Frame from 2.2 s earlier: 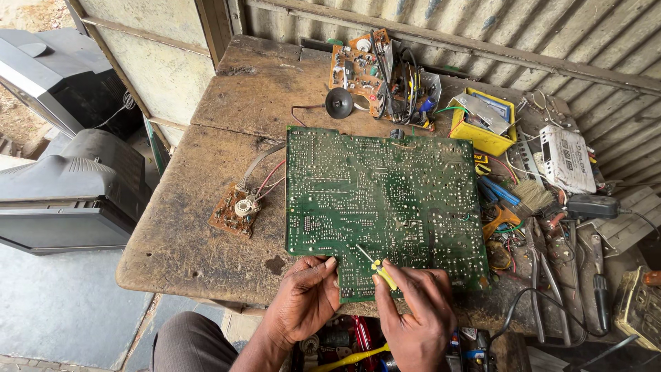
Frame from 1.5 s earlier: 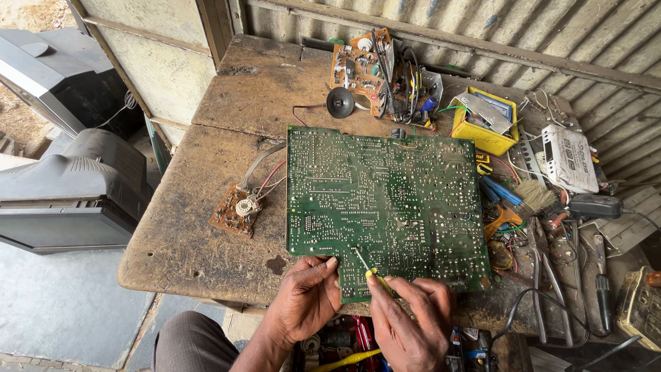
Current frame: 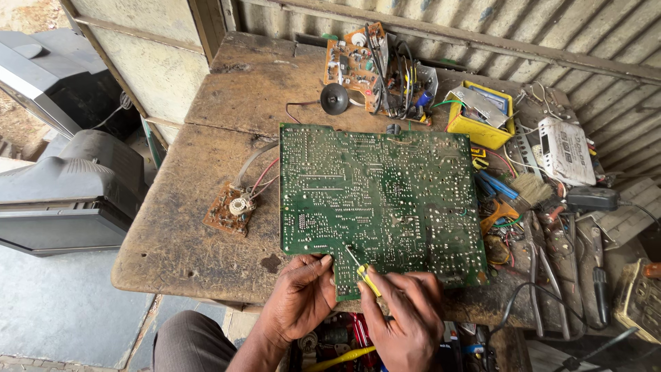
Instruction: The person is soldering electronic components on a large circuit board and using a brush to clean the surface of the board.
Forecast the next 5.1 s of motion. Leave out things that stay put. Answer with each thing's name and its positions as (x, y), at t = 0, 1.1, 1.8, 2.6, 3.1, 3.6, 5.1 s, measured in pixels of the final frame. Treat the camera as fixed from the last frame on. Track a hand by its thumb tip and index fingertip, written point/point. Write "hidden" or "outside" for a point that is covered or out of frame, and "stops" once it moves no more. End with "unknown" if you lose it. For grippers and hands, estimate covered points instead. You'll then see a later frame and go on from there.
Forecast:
large green circuit board: (380, 207) (365, 203) (344, 204) (340, 205) (340, 203) (360, 214) (366, 215)
small yellow screwdriver: (365, 274) (516, 232) stops
soldering iron with black handle: (599, 275) (599, 275) (599, 275) (592, 260) (635, 266) hidden (422, 303)
left hand: (322, 260)/(322, 266) (315, 257)/(325, 246) (310, 263)/(321, 253) (315, 268)/(321, 249) (313, 265)/(320, 248) (318, 266)/(321, 264) (329, 276)/(320, 270)
right hand: (361, 287)/(370, 269) (490, 259)/(494, 241) (453, 255)/(466, 223) (584, 272)/(607, 285) (639, 275)/(659, 281) (610, 260)/(629, 245) (446, 333)/(446, 308)

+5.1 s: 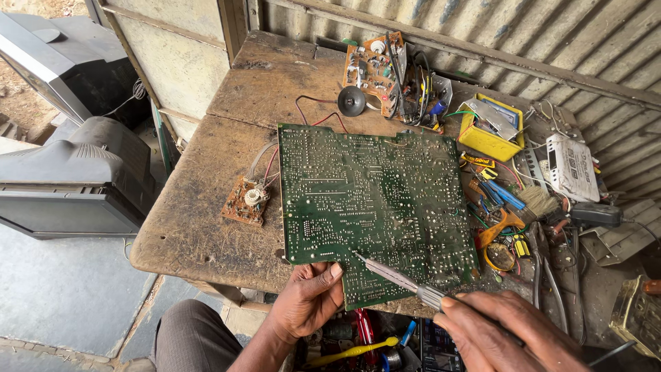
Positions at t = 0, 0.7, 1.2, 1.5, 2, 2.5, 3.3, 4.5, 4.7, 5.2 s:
large green circuit board: (376, 212) (378, 214) (377, 214) (374, 215) (376, 214) (362, 204) (362, 204) (375, 214) stops
soldering iron with black handle: (430, 297) (428, 298) (427, 301) (430, 296) (428, 298) (460, 280) (456, 282) (432, 304) stops
left hand: (336, 268)/(327, 262) (342, 272)/(344, 259) (344, 270)/(352, 254) (344, 269)/(351, 252) (344, 269)/(350, 253) (333, 267)/(332, 257) (333, 269)/(334, 252) (341, 271)/(350, 255) stops
right hand: (449, 329)/(451, 304) (430, 329)/(437, 309) (428, 337)/(437, 311) (433, 332)/(444, 309) (425, 330)/(434, 305) (442, 313)/(457, 283) (447, 315)/(467, 282) (433, 337)/(452, 309) stops

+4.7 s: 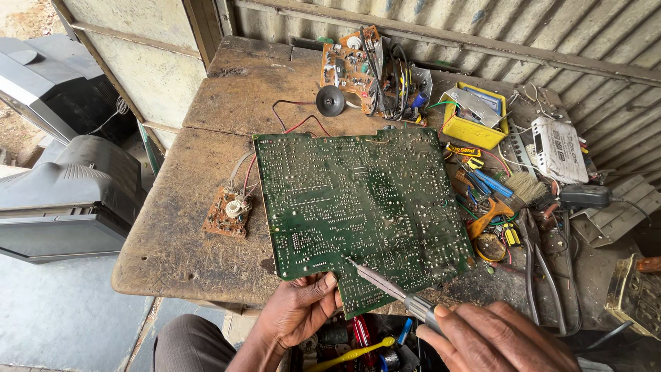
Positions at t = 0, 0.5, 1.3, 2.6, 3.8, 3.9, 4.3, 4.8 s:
large green circuit board: (362, 216) (362, 215) (363, 215) (357, 207) (351, 204) (350, 204) (357, 203) (370, 213)
soldering iron with black handle: (418, 307) (415, 306) (418, 299) (422, 285) (429, 285) (430, 285) (426, 283) (421, 286)
left hand: (331, 275)/(339, 255) (332, 274)/(340, 252) (333, 275)/(340, 254) (328, 275)/(326, 267) (329, 273)/(327, 258) (329, 274)/(327, 259) (330, 269)/(325, 269) (337, 271)/(335, 259)
right hand: (426, 340)/(443, 308) (422, 340)/(437, 308) (424, 327)/(440, 297) (433, 320)/(448, 290) (433, 320)/(445, 283) (431, 318)/(447, 282) (437, 311)/(449, 282) (433, 309)/(447, 289)

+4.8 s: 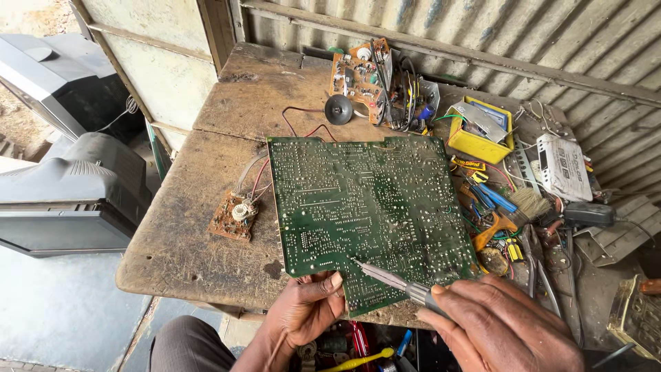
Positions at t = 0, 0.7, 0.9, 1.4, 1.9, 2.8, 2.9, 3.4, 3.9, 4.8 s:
large green circuit board: (370, 219) (370, 217) (369, 217) (367, 216) (353, 205) (368, 225) (368, 223) (369, 226) stops
soldering iron with black handle: (418, 292) (446, 255) (458, 229) (429, 196) (454, 185) (437, 189) (430, 190) (409, 195) (404, 194) (397, 192)
left hand: (335, 276)/(333, 264) (337, 274)/(338, 259) (336, 274)/(339, 258) (334, 270)/(339, 252) (340, 273)/(324, 269) (332, 290)/(337, 269) (331, 287)/(338, 269) stops
right hand: (430, 316)/(444, 295) (472, 263)/(468, 240) (485, 235)/(480, 216) (445, 188)/(441, 181) (471, 175)/(469, 168) (455, 176)/(446, 166) (447, 181)/(438, 169) (423, 184)/(415, 174) (416, 184)/(410, 175) (408, 179)/(400, 172)

